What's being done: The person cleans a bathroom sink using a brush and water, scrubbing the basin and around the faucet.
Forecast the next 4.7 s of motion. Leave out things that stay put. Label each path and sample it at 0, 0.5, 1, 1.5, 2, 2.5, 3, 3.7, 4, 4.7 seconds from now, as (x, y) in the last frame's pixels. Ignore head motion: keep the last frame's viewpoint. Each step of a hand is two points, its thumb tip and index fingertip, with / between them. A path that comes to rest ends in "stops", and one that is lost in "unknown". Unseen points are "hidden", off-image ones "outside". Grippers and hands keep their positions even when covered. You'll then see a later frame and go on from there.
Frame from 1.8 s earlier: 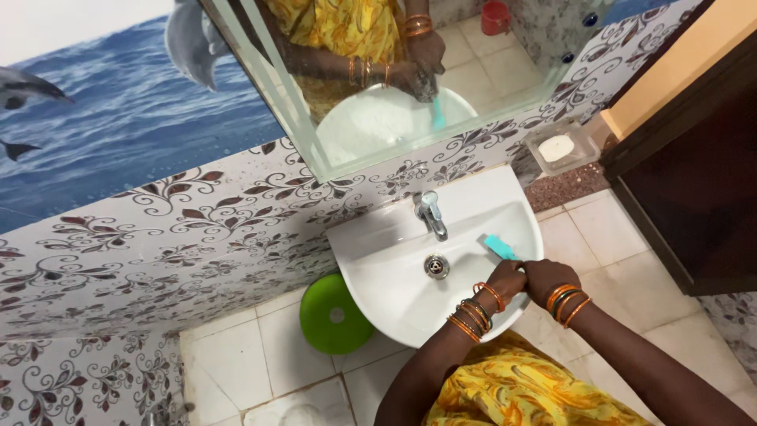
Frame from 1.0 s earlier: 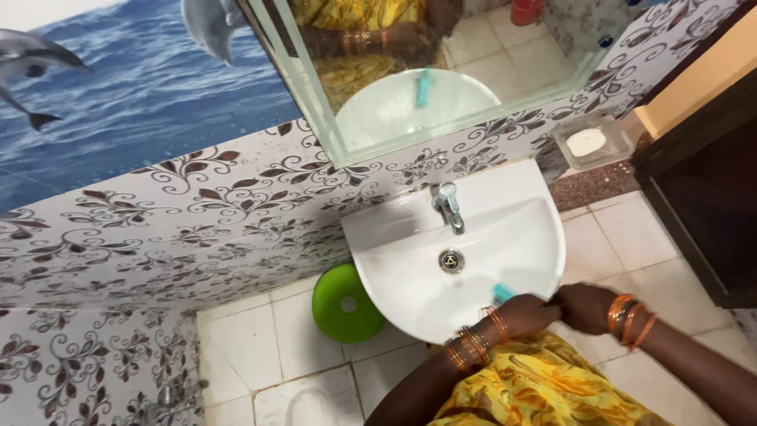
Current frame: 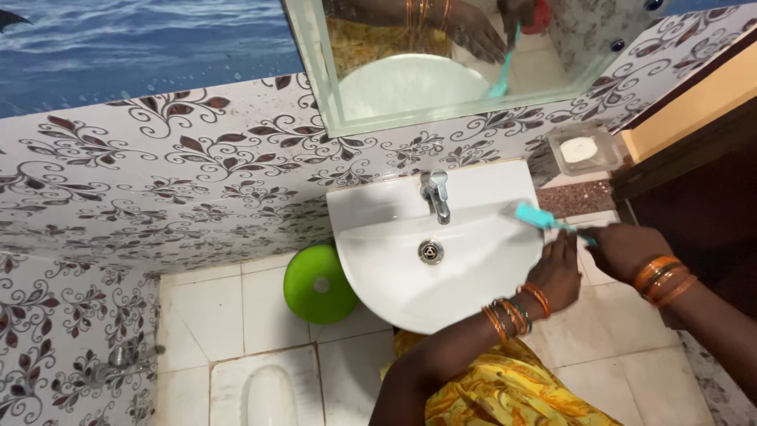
turquoise scrub brush: (556, 224) (553, 296) (543, 216) (529, 322) (399, 301) (402, 298) (411, 301) (492, 246) (436, 274) (489, 266)
left hand: (579, 274)/(570, 234) (568, 320)/(563, 294) (565, 251)/(567, 225) (535, 333)/(534, 328) (436, 320)/(434, 319) (448, 320)/(443, 312) (444, 317)/(439, 318) (457, 334)/(454, 318) (461, 330)/(453, 311) (516, 315)/(523, 284)
right hand: (590, 255)/(588, 245) (587, 306)/(579, 294) (576, 251)/(573, 238) (558, 332)/(552, 319) (446, 321)/(443, 318) (452, 312)/(444, 304) (456, 313)/(447, 306) (503, 272)/(501, 262) (452, 294)/(452, 283) (506, 284)/(503, 276)

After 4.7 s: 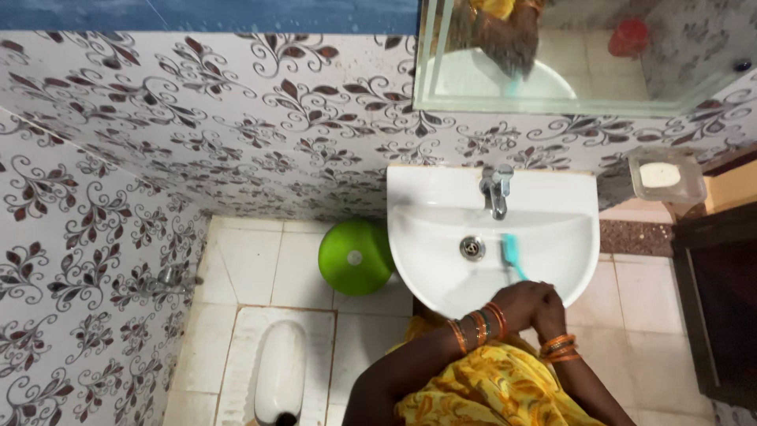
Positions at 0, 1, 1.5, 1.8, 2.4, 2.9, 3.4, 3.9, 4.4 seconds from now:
turquoise scrub brush: (517, 266) (497, 250) (471, 246) (438, 240) (512, 245) (428, 244) (513, 252) (448, 272) (527, 267)
left hand: (535, 316)/(550, 288) (519, 294)/(515, 268) (508, 279)/(499, 259) (476, 271)/(466, 252) (547, 290)/(538, 265) (464, 276)/(451, 258) (544, 299)/(533, 270) (489, 302)/(476, 285) (568, 305)/(555, 284)
right hand: (530, 287)/(528, 281) (501, 268)/(498, 260) (487, 258)/(478, 251) (456, 260)/(445, 249) (522, 257)/(516, 251) (446, 264)/(436, 250) (517, 265)/(514, 256) (462, 285)/(453, 276) (534, 278)/(526, 271)

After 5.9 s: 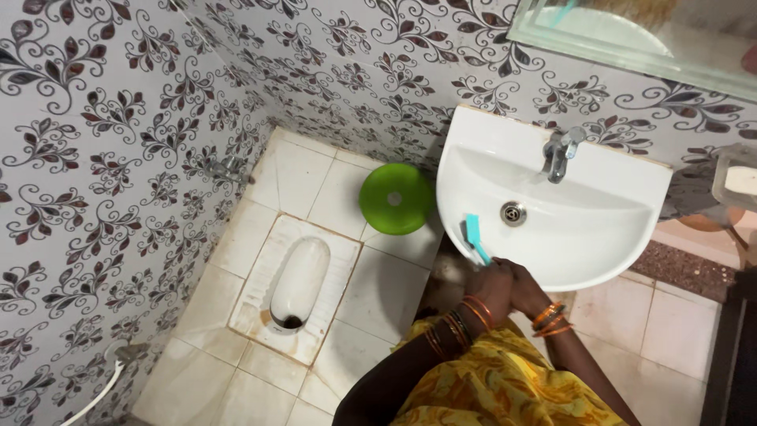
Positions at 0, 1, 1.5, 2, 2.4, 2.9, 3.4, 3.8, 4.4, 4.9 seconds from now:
turquoise scrub brush: (479, 248) (475, 258) (539, 274) (483, 248) (552, 262) (462, 220) (577, 268) (541, 266) (551, 275) (474, 244)
left hand: (512, 301)/(502, 277) (507, 299)/(499, 284) (580, 340)/(571, 308) (519, 290)/(511, 272) (578, 319)/(572, 311) (494, 259)/(489, 248) (588, 327)/(596, 316) (589, 323)/(585, 312) (575, 335)/(585, 316) (511, 308)/(509, 297)
right hand: (497, 280)/(494, 262) (491, 287)/(486, 264) (554, 303)/(547, 286) (502, 274)/(494, 257) (562, 290)/(557, 278) (479, 254)/(472, 240) (576, 302)/(577, 287) (550, 303)/(546, 293) (568, 311)/(561, 304) (509, 281)/(499, 275)

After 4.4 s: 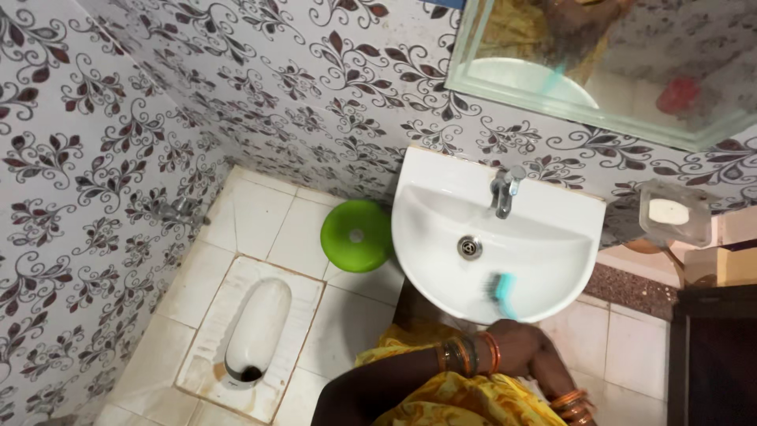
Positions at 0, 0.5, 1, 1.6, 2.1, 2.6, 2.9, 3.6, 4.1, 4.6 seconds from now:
turquoise scrub brush: (504, 304) (429, 277) (461, 292) (452, 295) (476, 290) (464, 263) (455, 270) (457, 248) (564, 238) (536, 218)
left hand: (527, 368)/(536, 347) (465, 343)/(463, 331) (467, 338)/(471, 325) (506, 185)/(512, 150) (526, 189)/(505, 173) (450, 277)/(446, 276) (464, 297)/(460, 292) (479, 264)/(489, 272) (569, 281)/(563, 296) (555, 251)/(551, 260)
right hand: (523, 339)/(517, 332) (465, 312)/(456, 306) (488, 334)/(488, 316) (465, 320)/(468, 307) (485, 315)/(489, 305) (471, 280)/(473, 275) (472, 289)/(468, 280) (473, 279)/(471, 262) (551, 284)/(566, 267) (535, 252)/(547, 232)

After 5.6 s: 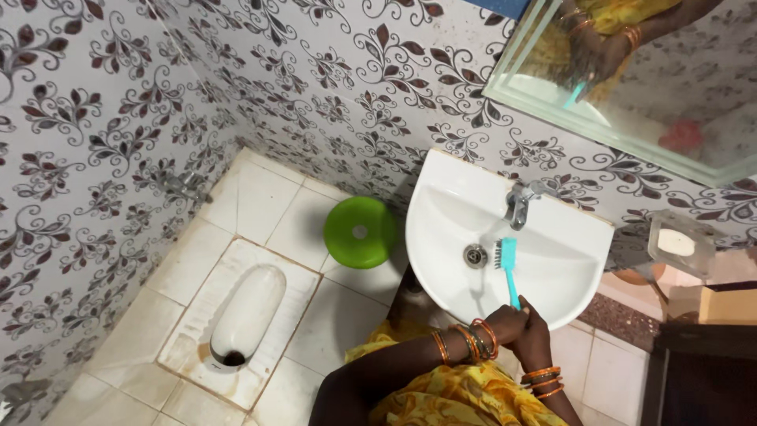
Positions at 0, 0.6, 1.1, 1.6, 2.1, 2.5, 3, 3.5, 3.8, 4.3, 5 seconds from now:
turquoise scrub brush: (510, 276) (509, 214) (511, 197) (435, 171) (488, 207) (472, 219) (511, 270) (537, 277) (556, 244) (552, 236) (568, 244)
left hand: (530, 312)/(521, 321) (527, 259)/(527, 251) (525, 234)/(522, 233) (457, 202)/(455, 206) (500, 250)/(499, 252) (478, 254)/(477, 261) (525, 307)/(515, 316) (551, 320)/(540, 323) (565, 300)/(557, 294) (572, 269)/(560, 275) (577, 291)/(570, 291)
right hand: (507, 318)/(519, 297) (510, 262)/(520, 237) (501, 240)/(517, 216) (437, 215)/(449, 185) (477, 258)/(496, 227) (467, 264)/(481, 237) (503, 319)/(521, 290) (521, 327)/(543, 296) (550, 283)/(564, 263) (549, 275)/(558, 252) (560, 282)/(572, 261)

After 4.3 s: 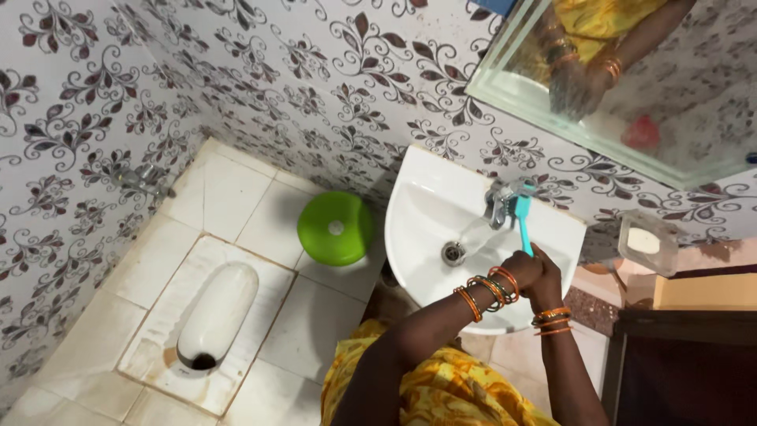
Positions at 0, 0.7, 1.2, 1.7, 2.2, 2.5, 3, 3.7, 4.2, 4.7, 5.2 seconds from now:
turquoise scrub brush: (523, 228) (538, 236) (584, 257) (568, 311) (524, 263) (503, 257) (475, 258) (433, 221) (438, 229) (467, 252) (424, 219)
left hand: (541, 260)/(530, 266) (546, 280)/(539, 281) (582, 303)/(577, 301) (570, 351)/(561, 366) (526, 317)/(520, 307) (509, 295)/(497, 300) (488, 301)/(478, 300) (456, 254)/(451, 255) (458, 261)/(459, 267) (486, 277)/(482, 282) (446, 245)/(450, 254)
right hand: (520, 267)/(529, 244) (531, 273)/(542, 252) (572, 287)/(584, 272) (561, 355)/(575, 330) (510, 307)/(529, 282) (493, 303)/(509, 278) (472, 305)/(485, 277) (437, 274)/(446, 240) (449, 272)/(455, 244) (467, 284)/(477, 261) (439, 253)/(439, 228)

